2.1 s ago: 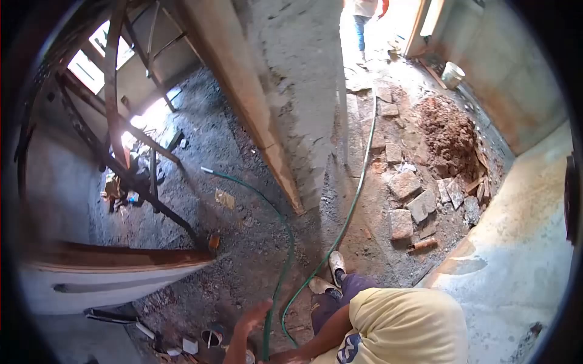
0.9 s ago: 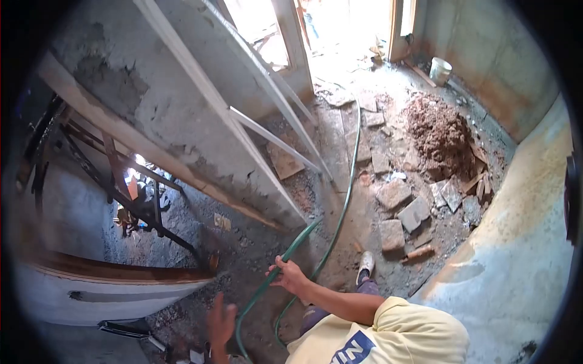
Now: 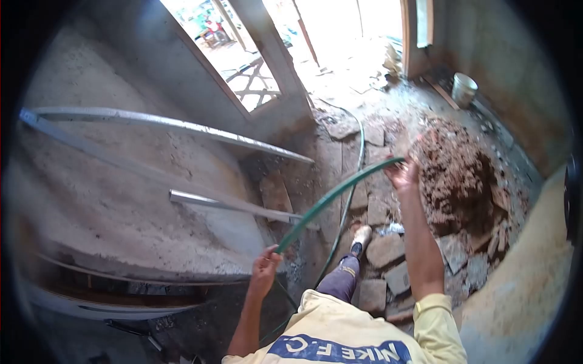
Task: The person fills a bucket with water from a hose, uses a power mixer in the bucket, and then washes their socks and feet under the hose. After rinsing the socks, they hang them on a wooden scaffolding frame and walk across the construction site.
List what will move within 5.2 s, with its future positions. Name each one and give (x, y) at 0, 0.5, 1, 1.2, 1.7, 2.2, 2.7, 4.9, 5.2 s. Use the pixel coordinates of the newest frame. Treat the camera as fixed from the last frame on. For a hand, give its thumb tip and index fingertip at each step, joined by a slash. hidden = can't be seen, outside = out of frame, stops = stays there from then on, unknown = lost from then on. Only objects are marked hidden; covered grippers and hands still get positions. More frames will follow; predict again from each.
green garden hose: (333, 194) (374, 151) (402, 112) (407, 108) (425, 86) (432, 64) (437, 93) (393, 87) (393, 87)
left hand: (276, 253)/(279, 247) (328, 126)/(327, 128) (384, 75)/(381, 76) (389, 69)/(386, 70) (397, 40)/(395, 41) (403, 23)/(403, 23) (421, 57)/(420, 58) unknown
right hand: (405, 151)/(393, 155) (427, 80)/(425, 80) (449, 49)/(449, 50) (452, 48)/(451, 48) (460, 39)/(457, 37) (463, 37)/(460, 35) (453, 60)/(457, 67) unknown

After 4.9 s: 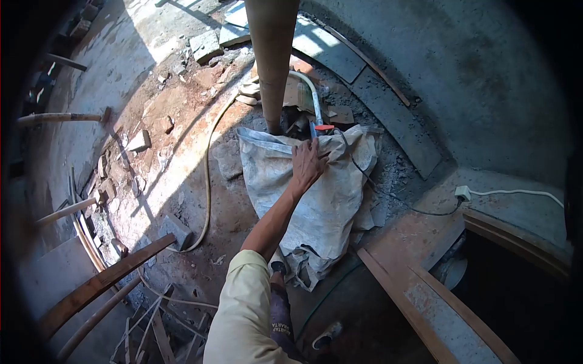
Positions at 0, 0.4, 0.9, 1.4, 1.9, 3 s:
crumpled white sack: (310, 202) (313, 197) (317, 191) stops

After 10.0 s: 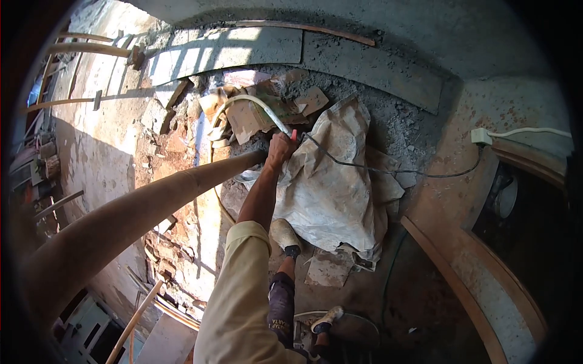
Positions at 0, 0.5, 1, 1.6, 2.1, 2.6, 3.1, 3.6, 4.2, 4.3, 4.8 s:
green garden hose: (387, 282) (387, 282) (387, 282) (387, 282) (387, 282) (516, 229) (511, 257) (519, 254) (513, 252) (512, 254) (510, 263)
crumpled white sack: (326, 184) (338, 207) (442, 177) (442, 177) (442, 177) (442, 177) (442, 177) (442, 177) hidden hidden hidden

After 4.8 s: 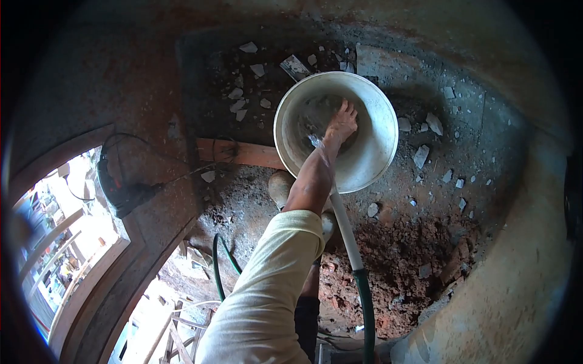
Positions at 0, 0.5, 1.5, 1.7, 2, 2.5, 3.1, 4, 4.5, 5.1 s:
green garden hose: (368, 314) (389, 280) (237, 235) (215, 266) (197, 296) (193, 298) (242, 223) (248, 144) (203, 234) (203, 234)
left hand: (346, 120)/(347, 115) (341, 120)/(346, 124) (123, 306)/(123, 290) (106, 327)/(108, 312) (106, 302)/(107, 289) (113, 299)/(114, 288) (194, 287)/(191, 268) (304, 144)/(300, 126) (263, 179)/(232, 148) (246, 327)/(249, 321)
right hand: (371, 342)/(371, 327) (384, 337)/(388, 316) (359, 129)/(347, 130) (352, 110)/(339, 113) (312, 102)/(312, 112) (306, 112)/(309, 114) (331, 128)/(334, 127) (448, 225)/(456, 232) (459, 226)/(459, 215) (121, 209)/(106, 198)

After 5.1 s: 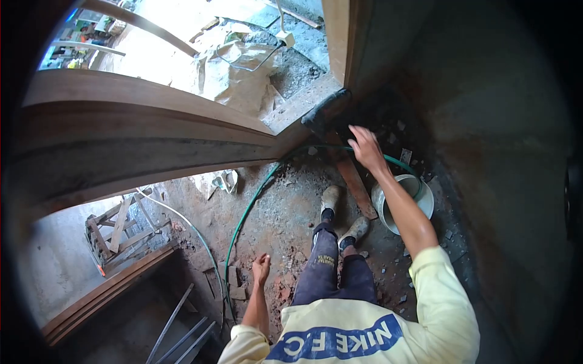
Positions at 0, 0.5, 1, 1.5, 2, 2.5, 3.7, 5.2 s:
corded power mixer drill: (322, 116) (321, 118) (374, 100) hidden hidden hidden (491, 254) (422, 209)
left hand: (268, 256)/(266, 253) (283, 291)/(282, 290) (295, 287)/(294, 283) (404, 212)/(389, 189) (447, 231)/(440, 230) (207, 194)/(204, 184) (152, 355)/(144, 344) (119, 341)/(107, 317)
right hand: (353, 141)/(352, 127) (335, 117)/(334, 112) (398, 103)/(395, 91) unknown

